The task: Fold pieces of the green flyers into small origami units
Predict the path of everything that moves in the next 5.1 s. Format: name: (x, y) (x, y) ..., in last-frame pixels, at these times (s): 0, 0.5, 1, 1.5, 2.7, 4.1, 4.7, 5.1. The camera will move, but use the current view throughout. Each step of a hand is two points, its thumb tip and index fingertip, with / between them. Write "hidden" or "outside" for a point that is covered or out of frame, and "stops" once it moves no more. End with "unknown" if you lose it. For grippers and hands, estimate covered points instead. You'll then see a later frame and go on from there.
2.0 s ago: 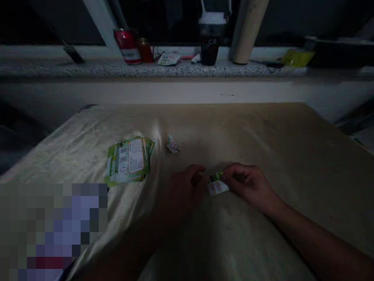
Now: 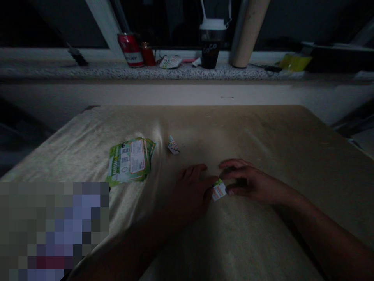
small folded green and white paper: (219, 190) (215, 195) (214, 188) (213, 188) (213, 192) (213, 202) stops
left hand: (211, 189)/(218, 180) (209, 192)/(219, 192) (208, 199)/(218, 195) (204, 201)/(219, 197) (211, 198)/(211, 197) (209, 202)/(207, 204) (208, 201)/(208, 206) (209, 207)/(208, 207)
right hand: (228, 190)/(221, 184) (221, 182)/(220, 180) (218, 184)/(221, 186) (213, 175)/(211, 174) (212, 183)/(216, 184) (219, 197)/(222, 198) (208, 187)/(216, 189) (223, 194)/(226, 191)

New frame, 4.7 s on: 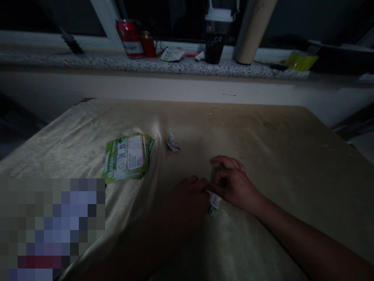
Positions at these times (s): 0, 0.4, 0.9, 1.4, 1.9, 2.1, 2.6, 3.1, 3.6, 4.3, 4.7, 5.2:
small folded green and white paper: (214, 203) (214, 201) (210, 190) (209, 188) (210, 183) stops
left hand: (207, 200)/(207, 205) (208, 206)/(207, 206) (211, 200)/(205, 193) (208, 199)/(205, 189) (206, 189)/(203, 189) (206, 186)/(202, 188) (202, 182)/(202, 184) (204, 177)/(204, 179) (205, 176)/(202, 178) stops
right hand: (208, 186)/(216, 188) (223, 194)/(225, 191) (218, 196)/(220, 192) (218, 195)/(213, 192) (219, 188)/(216, 186) (220, 186)/(217, 186) (220, 181)/(219, 181) (218, 174)/(219, 179) stops

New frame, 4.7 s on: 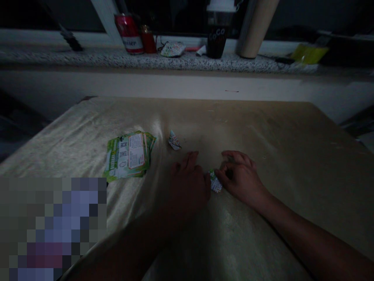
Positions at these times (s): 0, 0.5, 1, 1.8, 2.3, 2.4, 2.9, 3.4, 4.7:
small folded green and white paper: (215, 182) (215, 182) (215, 182) (215, 182) (216, 183) (216, 183) (218, 182) (216, 182) (222, 194)
left hand: (208, 175)/(202, 178) (206, 175)/(202, 178) (206, 178)/(214, 173) (206, 179)/(212, 173) (206, 179)/(212, 173) (205, 179)/(212, 173) (207, 179)/(214, 173) (207, 178)/(212, 173) (220, 186)/(216, 187)
right hand: (218, 171)/(222, 178) (218, 171)/(222, 179) (219, 171)/(222, 179) (221, 177)/(222, 180) (222, 176)/(222, 180) (222, 176)/(223, 179) (228, 179)/(228, 180) (221, 177)/(223, 178) (228, 188)/(235, 203)

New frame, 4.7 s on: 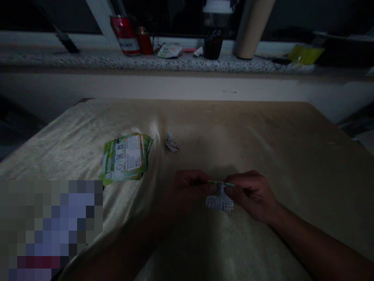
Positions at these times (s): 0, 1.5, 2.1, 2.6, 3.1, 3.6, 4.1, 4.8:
small folded green and white paper: (220, 196) (225, 192) (224, 185) (221, 179) (220, 176) (218, 175) (218, 175) (221, 187)
left hand: (218, 188)/(214, 189) (218, 192)/(214, 201) (215, 190)/(211, 202) (212, 184)/(209, 197) (210, 181)/(208, 195) (209, 180)/(207, 167) (207, 180)/(211, 178) (210, 187)/(220, 183)
right hand: (225, 190)/(233, 205) (220, 197)/(219, 199) (222, 193)/(229, 207) (222, 195)/(228, 208) (222, 191)/(224, 201) (226, 181)/(225, 182) (222, 180)/(220, 179) (228, 192)/(223, 184)

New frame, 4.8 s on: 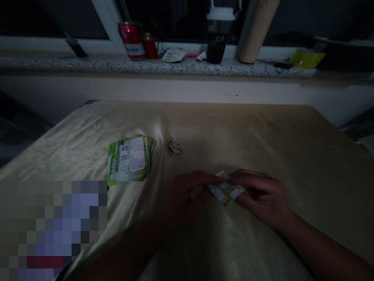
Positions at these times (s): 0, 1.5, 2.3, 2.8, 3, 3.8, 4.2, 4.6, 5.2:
small folded green and white paper: (225, 189) (222, 174) (224, 179) (220, 173) (220, 173) (223, 176) (223, 181) (221, 184) (227, 191)
left hand: (213, 189)/(224, 185) (213, 181)/(213, 180) (215, 182)/(217, 188) (208, 175)/(209, 183) (209, 177)/(210, 183) (211, 180)/(207, 183) (218, 191)/(225, 178) (211, 185)/(220, 183) (223, 193)/(224, 197)
right hand: (231, 195)/(226, 186) (233, 180)/(233, 184) (233, 179)/(238, 190) (239, 176)/(236, 175) (231, 181)/(235, 180) (234, 181)/(238, 185) (234, 181)/(238, 184) (231, 179)/(230, 182) (229, 195)/(229, 194)

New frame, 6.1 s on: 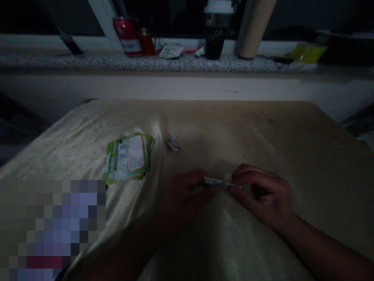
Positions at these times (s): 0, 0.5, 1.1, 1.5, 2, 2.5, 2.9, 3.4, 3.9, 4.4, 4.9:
small folded green and white paper: (221, 183) (218, 179) (218, 180) (217, 180) (217, 181) (217, 182) (222, 186) (224, 187) (227, 192) (227, 191) (228, 196)
left hand: (218, 187)/(214, 194) (215, 186)/(213, 189) (216, 186)/(212, 189) (214, 185)/(211, 189) (215, 186)/(211, 190) (215, 187)/(212, 192) (219, 189)/(213, 195) (221, 192)/(217, 198) (227, 196)/(220, 203) (226, 195)/(222, 201) (216, 196)/(219, 195)
right hand: (231, 189)/(232, 191) (231, 185)/(233, 186) (232, 185)/(233, 186) (233, 185)/(232, 183) (232, 184)/(232, 185) (230, 186)/(230, 186) (231, 188)/(230, 190) (229, 192)/(229, 192) (228, 194)/(229, 197) (227, 193)/(229, 196) (223, 198)/(225, 201)

